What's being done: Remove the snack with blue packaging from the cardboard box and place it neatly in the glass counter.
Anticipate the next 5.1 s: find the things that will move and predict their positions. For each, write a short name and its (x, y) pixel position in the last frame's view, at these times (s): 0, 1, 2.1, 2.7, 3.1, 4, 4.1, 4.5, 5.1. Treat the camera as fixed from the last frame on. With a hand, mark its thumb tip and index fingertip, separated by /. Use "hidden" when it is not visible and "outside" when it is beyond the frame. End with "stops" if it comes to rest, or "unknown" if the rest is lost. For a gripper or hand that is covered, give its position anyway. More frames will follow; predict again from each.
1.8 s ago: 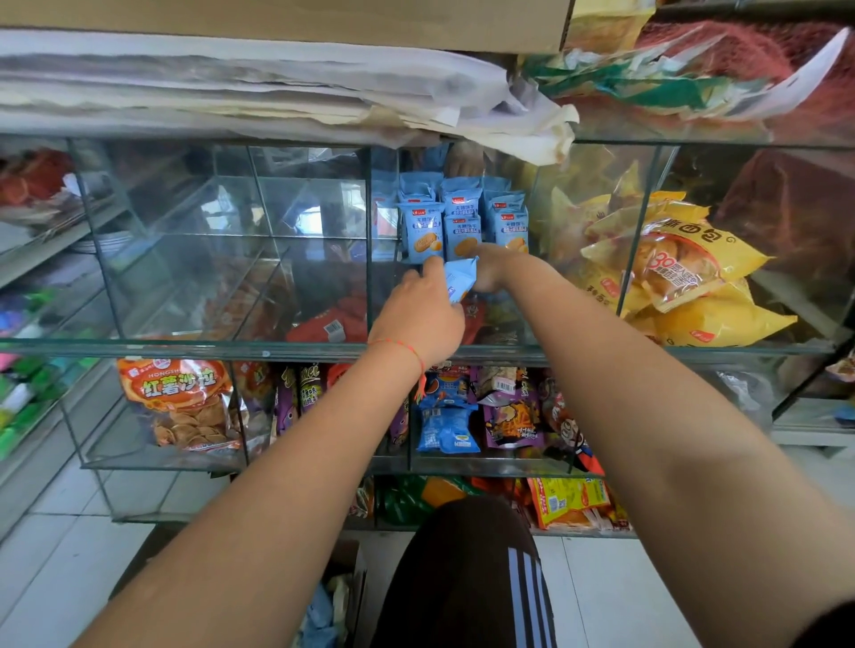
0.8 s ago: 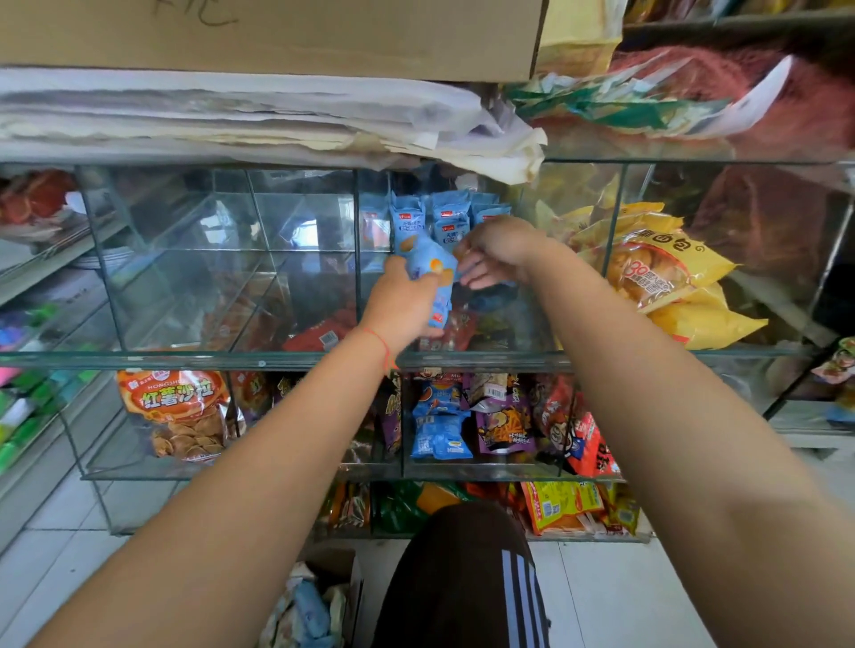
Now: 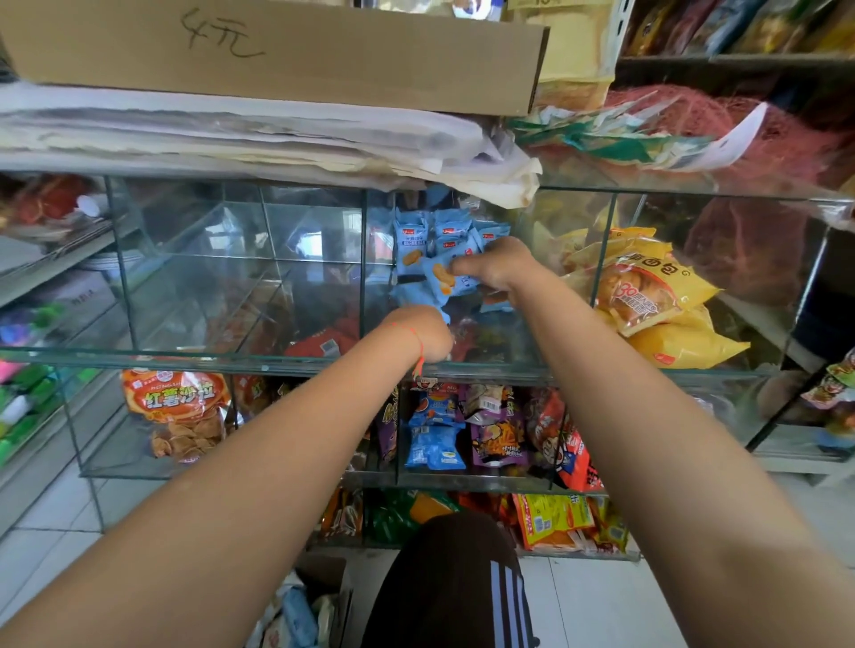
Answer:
blue snack packet: (450, 274) (461, 302) (453, 283) stops
blue snack packet: (417, 295) (422, 288) (414, 272) (403, 269) (401, 268) (403, 269) stops
left hand: (428, 336)/(426, 339) (432, 320)/(430, 321) (440, 313)/(432, 310) (445, 319)/(433, 334) (444, 315)/(435, 332) (442, 319)/(431, 340) stops
right hand: (446, 271)/(463, 266) (457, 308)/(460, 287) (426, 287)/(418, 252) (410, 290)/(406, 230) (407, 288)/(415, 231) (403, 276)/(416, 241) (404, 269)/(416, 242) (402, 260)/(413, 241) (409, 252)/(417, 242)

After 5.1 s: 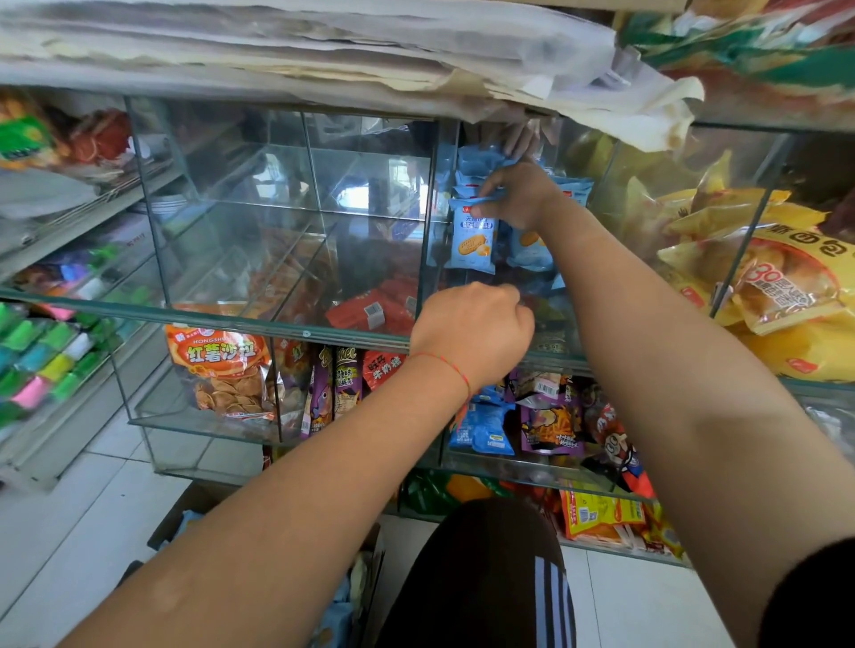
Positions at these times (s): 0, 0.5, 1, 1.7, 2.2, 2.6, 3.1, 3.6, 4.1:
blue snack packet: (529, 250) (528, 250) (520, 240) (509, 217) (514, 201) stops
blue snack packet: (473, 235) (462, 285) stops
blue snack packet: hidden hidden hidden hidden hidden hidden outside (249, 613) (158, 561)
blue snack packet: hidden hidden hidden hidden hidden hidden (308, 615) (289, 597) (200, 516)
left hand: (514, 292)/(498, 317) (516, 291)/(500, 314) (514, 294)/(498, 319) (516, 292)/(501, 317) (406, 394)/(382, 422) (227, 586)/(217, 597) (268, 632)/(264, 627) (257, 588)/(256, 592) (164, 517)/(194, 516)
right hand: (472, 209)/(482, 197) (526, 226)/(547, 209) (511, 218)/(532, 217) (526, 202)/(541, 212) (444, 298)/(458, 329) (259, 539)/(271, 553) (309, 599)/(323, 571) (277, 596)/(306, 558) (214, 513)/(225, 484)

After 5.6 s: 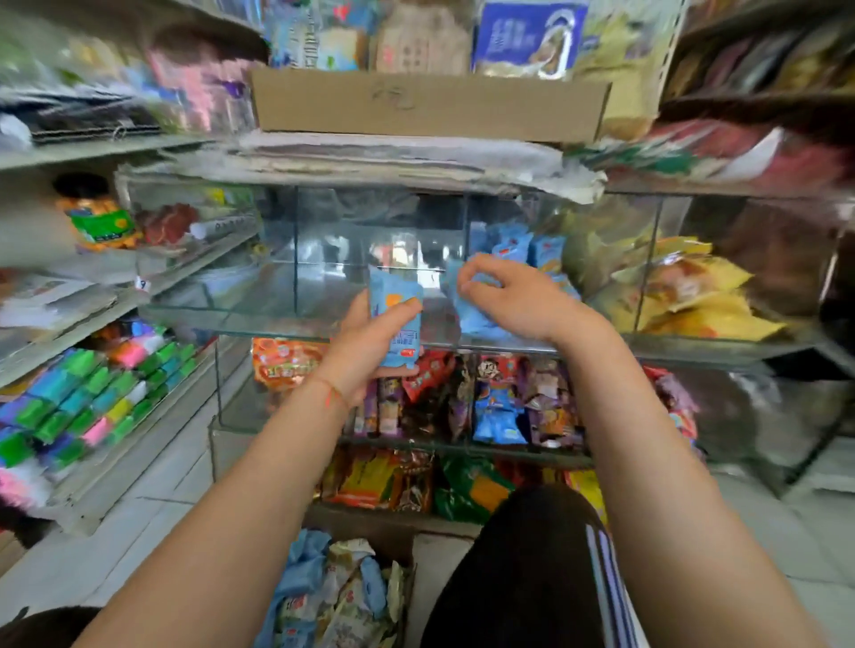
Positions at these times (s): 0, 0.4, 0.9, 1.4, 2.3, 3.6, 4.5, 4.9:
blue snack packet: (395, 317) (558, 271) (527, 310) (527, 306) (520, 277) (490, 273) stops
blue snack packet: (464, 287) (493, 273) (512, 263) (514, 263) (512, 250) (528, 278) (535, 259) (534, 273)
left hand: (421, 304)/(409, 299) (558, 287)/(559, 241) (522, 323)/(526, 296) (523, 317)/(526, 293) (525, 287)/(501, 277) (512, 311)/(499, 289) (509, 309)/(491, 291) (507, 308)/(492, 293)
right hand: (463, 286)/(460, 292) (562, 271)/(549, 253) (521, 270)/(522, 265) (514, 276)/(511, 288) (538, 234)/(539, 244) (519, 281)/(532, 257) (520, 272)/(538, 279) (520, 279)/(539, 246)

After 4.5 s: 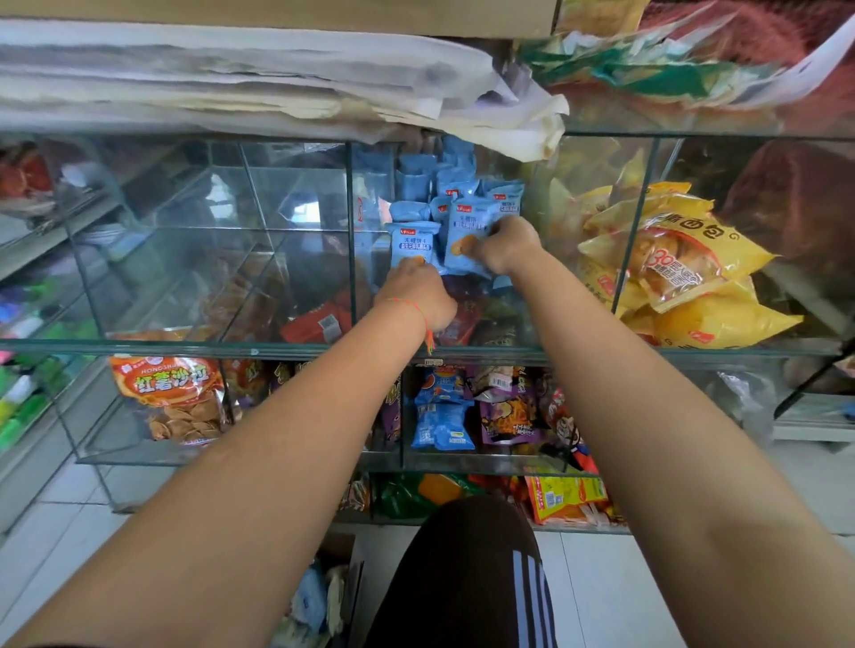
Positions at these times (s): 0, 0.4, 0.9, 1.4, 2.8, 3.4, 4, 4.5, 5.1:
blue snack packet: (414, 249) (415, 250) (417, 249) (414, 249) (412, 270) (413, 248) (429, 234) (414, 233) (415, 231)
blue snack packet: (469, 235) (465, 260) (458, 266) stops
blue snack packet: hidden hidden hidden hidden (401, 227) (402, 212) stops
left hand: (443, 298)/(422, 270) (441, 296)/(423, 272) (436, 299)/(419, 273) (440, 296)/(420, 268) (444, 309)/(423, 302) (441, 283)/(424, 263) (446, 292)/(430, 256) (446, 299)/(420, 243) (443, 284)/(424, 248)
right hand: (459, 242)/(484, 249) (459, 253)/(485, 202) (462, 184)/(462, 187) (410, 197)/(424, 193) (432, 245)/(402, 247) (413, 208)/(413, 196) (424, 195)/(441, 198) (415, 234)/(419, 205) (453, 203)/(442, 191)

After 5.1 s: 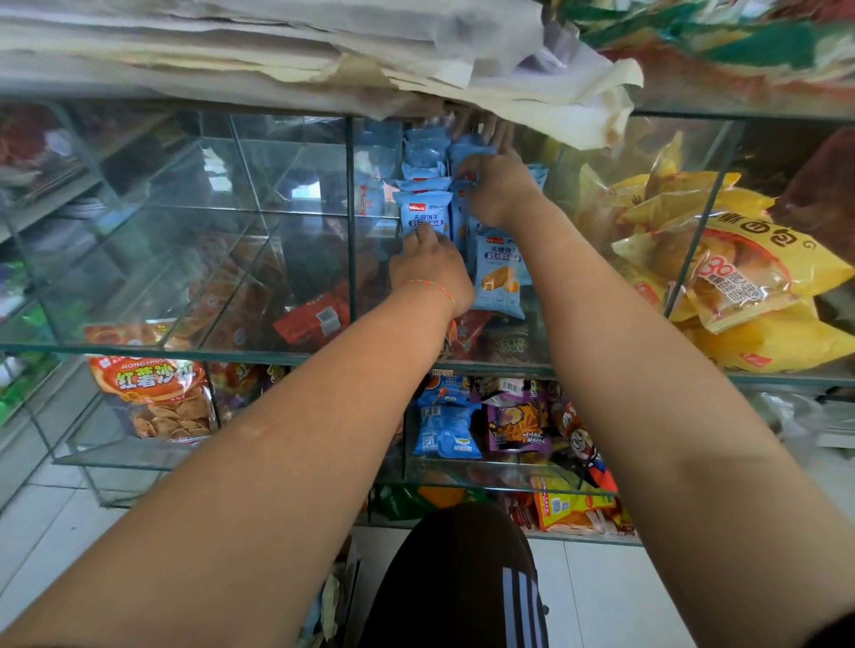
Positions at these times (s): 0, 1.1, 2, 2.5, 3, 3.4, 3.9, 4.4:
blue snack packet: (425, 219) (423, 220) (417, 234) (415, 248) (415, 248) (415, 248) (420, 236) (420, 236)
blue snack packet: (497, 275) (497, 275) (472, 237) (467, 267) (471, 268) (475, 256) stops
blue snack packet: hidden (534, 265) (534, 265) (534, 265) (526, 265) (522, 265) (518, 265) (528, 203)
left hand: (454, 282)/(435, 239) (448, 268)/(437, 243) (439, 303)/(427, 261) (465, 301)/(445, 327) (468, 298)/(443, 329) (469, 307)/(445, 335) (454, 293)/(433, 250) (456, 296)/(434, 258)
right hand: (469, 189)/(456, 175) (469, 246)/(513, 234) (421, 247)/(457, 215) (408, 246)/(441, 213) (422, 237)/(447, 210) (466, 201)/(468, 210) (518, 237)/(550, 211) (532, 207)/(544, 198)

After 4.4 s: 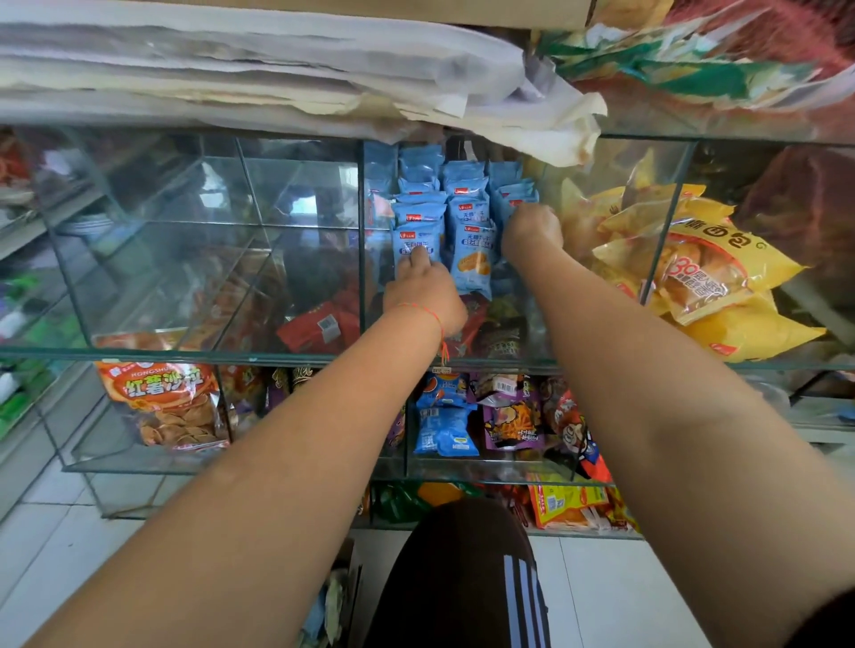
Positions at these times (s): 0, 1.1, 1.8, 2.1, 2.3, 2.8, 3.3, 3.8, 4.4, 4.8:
blue snack packet: (417, 246) (415, 246) (417, 244) (417, 244) (416, 244) (417, 244) (417, 244) (416, 243) (359, 324) hidden
blue snack packet: (516, 214) (521, 227) (507, 279) (511, 273) (507, 275) (508, 226) (521, 222) (511, 229) (441, 312) hidden
left hand: (452, 300)/(430, 265) (447, 294)/(432, 266) (451, 289)/(435, 267) (453, 287)/(433, 266) (452, 290)/(433, 264) (453, 290)/(433, 267) (453, 289)/(433, 268) (452, 274)/(441, 267) (223, 501)/(215, 534) (158, 634)/outside
right hand: (519, 218)/(530, 210) (454, 265)/(476, 271) (448, 242)/(479, 250) (511, 226)/(531, 216) (516, 238)/(528, 222) (519, 234)/(523, 218) (515, 241)/(524, 234) (527, 213)/(530, 209) (218, 466)/(192, 497) (206, 599)/(211, 607)

